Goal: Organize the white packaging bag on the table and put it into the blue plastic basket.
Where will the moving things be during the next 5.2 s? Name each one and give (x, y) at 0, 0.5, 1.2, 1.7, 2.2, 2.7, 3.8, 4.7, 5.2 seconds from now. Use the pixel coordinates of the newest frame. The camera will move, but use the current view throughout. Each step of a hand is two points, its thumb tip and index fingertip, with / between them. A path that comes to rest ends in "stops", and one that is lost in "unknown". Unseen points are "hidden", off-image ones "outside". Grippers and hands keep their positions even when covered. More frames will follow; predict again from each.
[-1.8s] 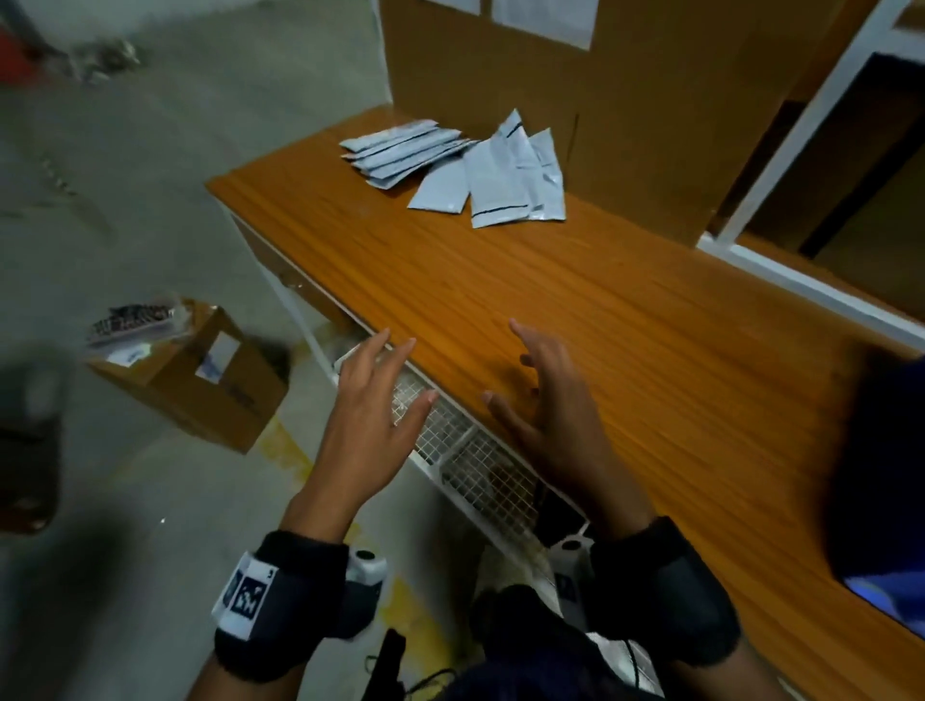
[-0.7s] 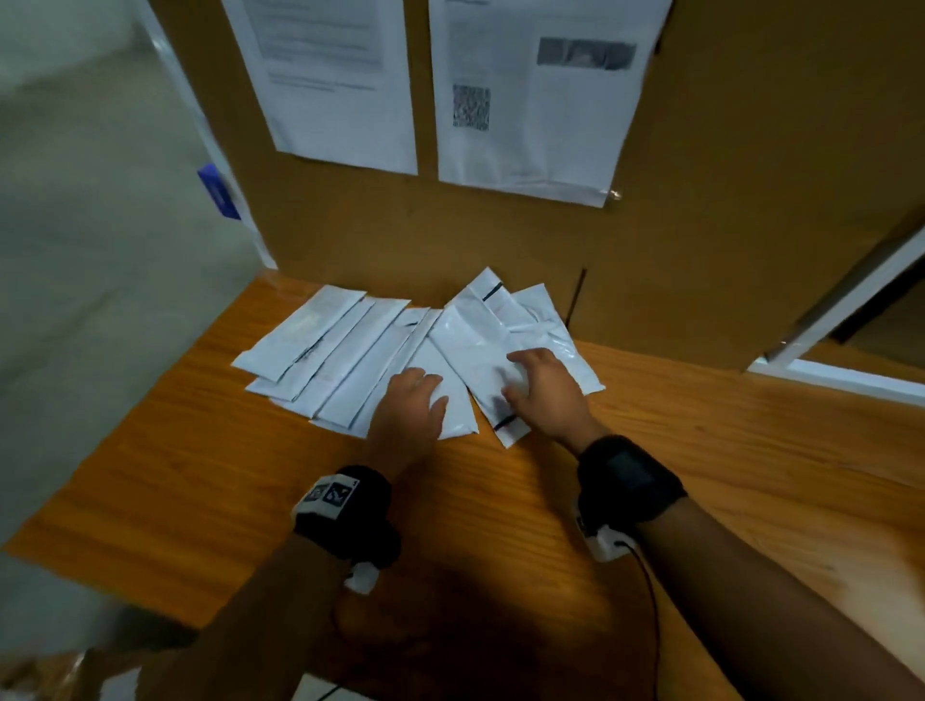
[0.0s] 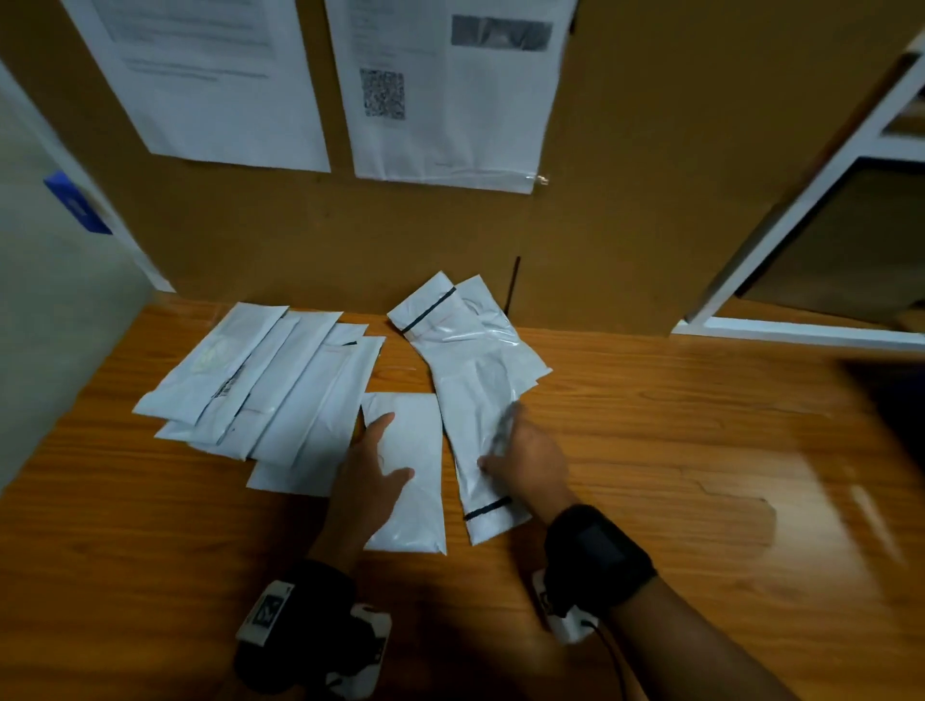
white packaging bag: (405, 470) (727, 508) outside outside outside outside outside outside outside
crinkled white bag with black stripe: (480, 441) (790, 520) outside outside outside outside outside outside outside
left hand: (412, 467)/(388, 412) (725, 515)/(738, 472) outside outside outside outside outside outside outside
right hand: (480, 460)/(512, 410) (826, 559)/(859, 517) outside outside outside outside outside outside outside

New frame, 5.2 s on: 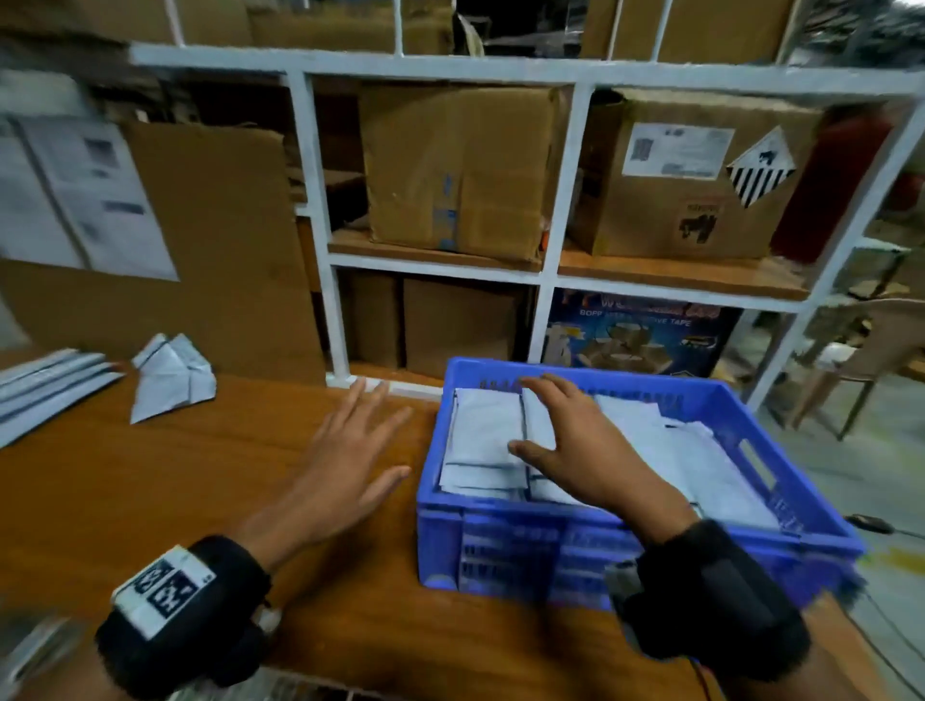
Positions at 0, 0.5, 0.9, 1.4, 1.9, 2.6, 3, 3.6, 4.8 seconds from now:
white packaging bag: (32, 366) (32, 366) (32, 366) (32, 366) (32, 366) (20, 380) (16, 390) (10, 390) (367, 471)
white bag with barcode label: (43, 377) (43, 377) (43, 377) (43, 377) (43, 377) (39, 396) (76, 388) (103, 396) (417, 589)
left hand: (413, 464)/(412, 404) outside/(79, 680) outside outside outside outside outside outside (325, 436)/(347, 408)
right hand: (506, 443)/(517, 375) outside/(287, 607) (62, 648)/(96, 561) (30, 488)/(71, 430) (31, 402)/(71, 366) outside/(6, 372) (4, 373)/(39, 361) (66, 368)/(75, 357) (390, 596)/(423, 560)

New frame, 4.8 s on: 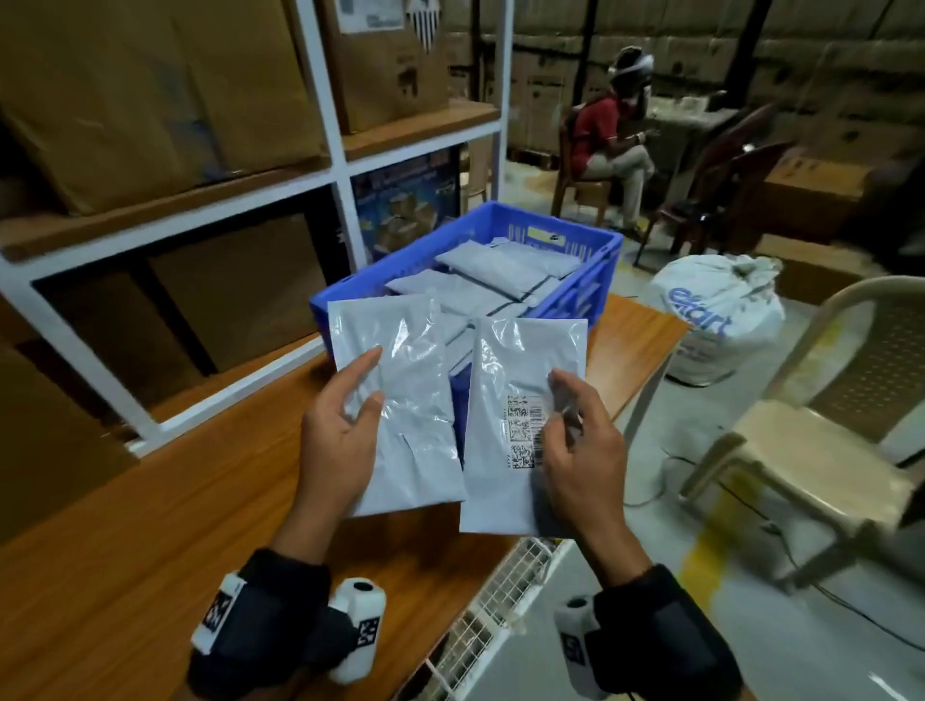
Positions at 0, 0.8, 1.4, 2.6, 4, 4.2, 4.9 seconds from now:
white packaging bag: (399, 405) (490, 240) (526, 259) (518, 268) (523, 260) stops
white bag with barcode label: (520, 426) (596, 253) (570, 236) (544, 253) (550, 248) stops
left hand: (379, 386)/(377, 346) (483, 231)/(472, 203) (516, 262)/(488, 247) (534, 289)/(483, 254) (505, 236)/(471, 207) (512, 222)/(479, 182) (583, 390)/(521, 383)
right hand: (553, 415)/(551, 375) (614, 237)/(607, 211) (584, 219)/(569, 205) (543, 229)/(533, 229) (529, 214)/(506, 195) (526, 200)/(508, 163) (593, 340)/(550, 309)

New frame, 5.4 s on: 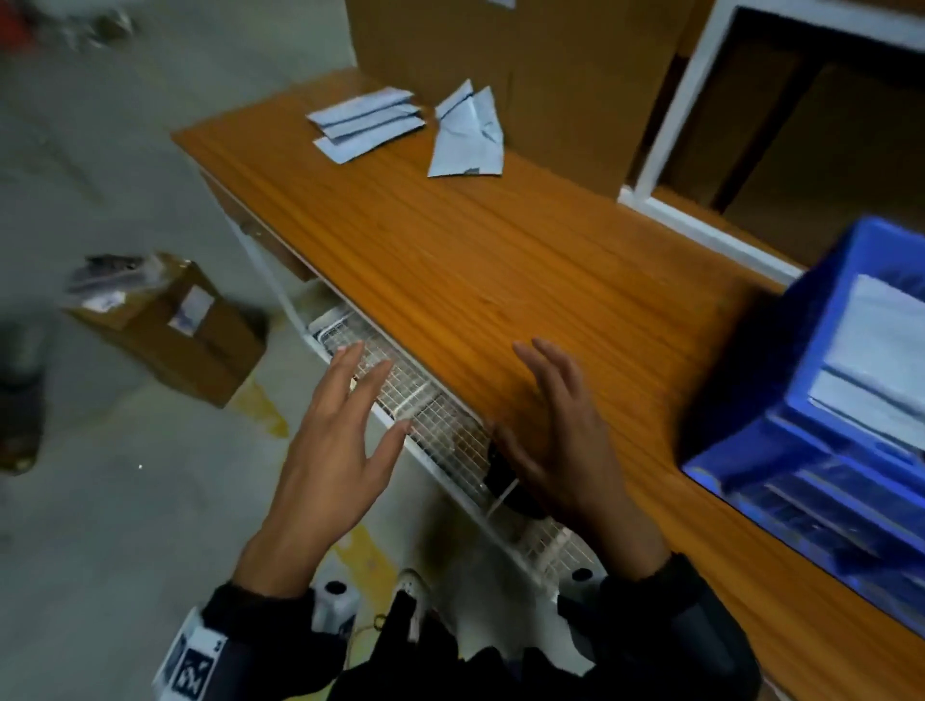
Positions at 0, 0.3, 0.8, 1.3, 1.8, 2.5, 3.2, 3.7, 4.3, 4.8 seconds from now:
white packaging bag: (358, 106) (358, 106) (358, 106) (358, 106) (352, 110) (335, 110) (388, 130) (534, 236) (847, 311) (880, 303)
white bag with small black mark: (371, 121) (371, 121) (371, 121) (371, 121) (371, 121) (374, 108) (438, 149) (561, 326) outside outside
left hand: (409, 418)/(389, 361) (309, 314)/(296, 256) (303, 176)/(300, 136) (300, 105)/(304, 86) (335, 80)/(327, 87) (327, 89)/(331, 61) (373, 101)/(388, 83) (510, 208)/(533, 185) (876, 242)/(924, 238) outside
right hand: (492, 420)/(513, 345) (362, 308)/(383, 245) (344, 183)/(364, 141) (338, 116)/(359, 89) (365, 110)/(383, 116) (370, 112)/(378, 115) (425, 157)/(449, 142) (535, 334)/(576, 328) outside outside

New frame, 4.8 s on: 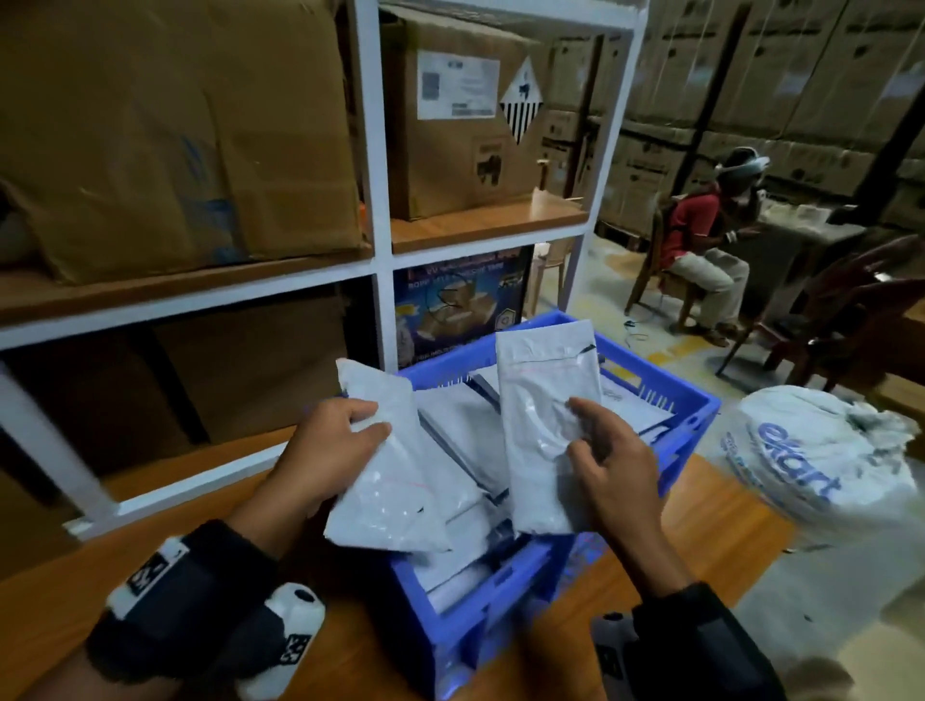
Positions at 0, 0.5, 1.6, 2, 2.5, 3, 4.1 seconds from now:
white packaging bag: (387, 463) (431, 476) (434, 491) (447, 497) (442, 491) (411, 465) (411, 465)
white bag with small black mark: (551, 426) (529, 434) (512, 454) (506, 459) (505, 459) (477, 443) (477, 443)
left hand: (387, 420)/(377, 403) (452, 456)/(414, 382) (467, 502)/(417, 452) (471, 517)/(422, 430) (484, 515)/(417, 458) (515, 513)/(419, 441) unknown
right hand: (579, 446)/(568, 402) (551, 425)/(532, 397) (526, 458)/(486, 416) (521, 484)/(461, 437) (492, 467)/(452, 421) (536, 476)/(504, 400) outside

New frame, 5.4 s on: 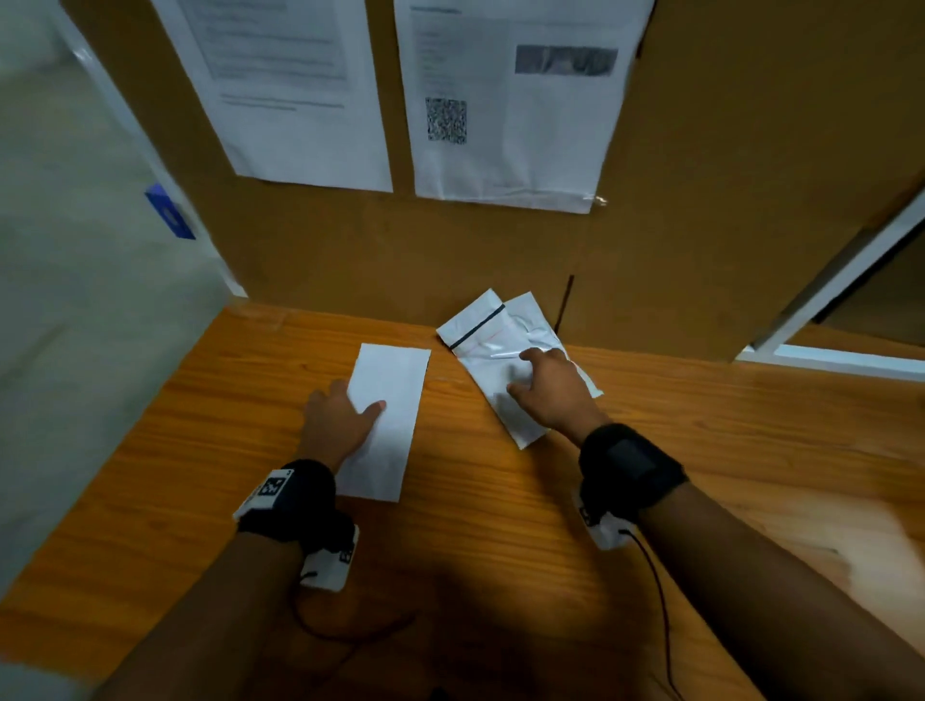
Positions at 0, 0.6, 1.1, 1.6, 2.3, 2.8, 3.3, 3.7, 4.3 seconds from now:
flat white packaging bag: (383, 419) (387, 427) (423, 473) (638, 583) outside outside outside outside outside
white bag with black stripe: (503, 367) (496, 398) (532, 471) (768, 564) outside outside outside outside outside
left hand: (385, 401)/(349, 391) (390, 423)/(372, 375) (409, 447)/(420, 421) (661, 553)/(670, 519) outside outside outside outside outside
right hand: (507, 386)/(523, 358) (503, 396)/(516, 390) (547, 496)/(570, 427) (813, 617)/(856, 579) outside unknown

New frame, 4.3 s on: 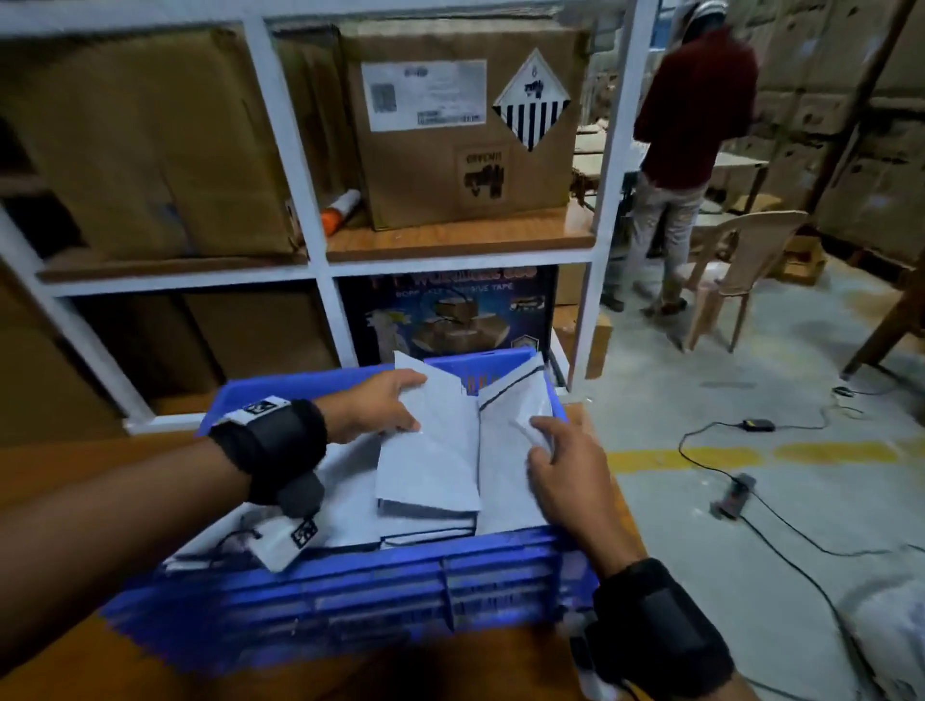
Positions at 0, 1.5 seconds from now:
flat white packaging bag: (431, 438) (420, 464)
left hand: (419, 427)/(419, 381) (439, 476)/(436, 402)
right hand: (540, 451)/(534, 420) (489, 489)/(481, 429)

